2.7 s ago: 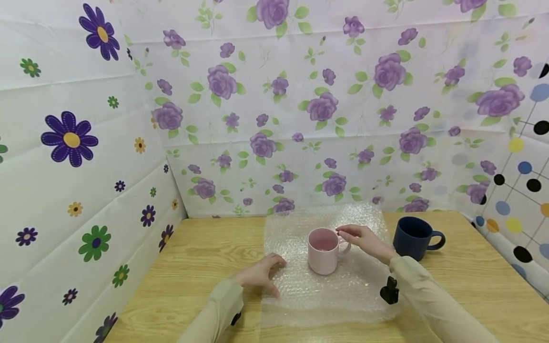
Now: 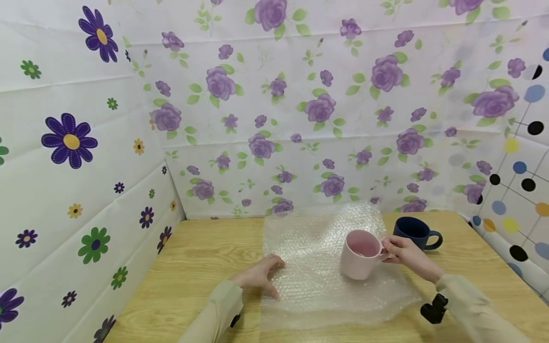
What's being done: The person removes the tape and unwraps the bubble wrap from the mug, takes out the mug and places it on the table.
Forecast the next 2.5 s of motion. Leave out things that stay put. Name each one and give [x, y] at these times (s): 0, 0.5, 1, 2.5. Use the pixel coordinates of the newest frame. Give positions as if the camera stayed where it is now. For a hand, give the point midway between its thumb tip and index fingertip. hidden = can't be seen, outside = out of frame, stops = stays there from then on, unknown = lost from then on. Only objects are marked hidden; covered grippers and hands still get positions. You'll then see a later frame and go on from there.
pink mug: [360, 254] [380, 253] [401, 254] hidden
right hand: [375, 245] [397, 244] [418, 246] unknown

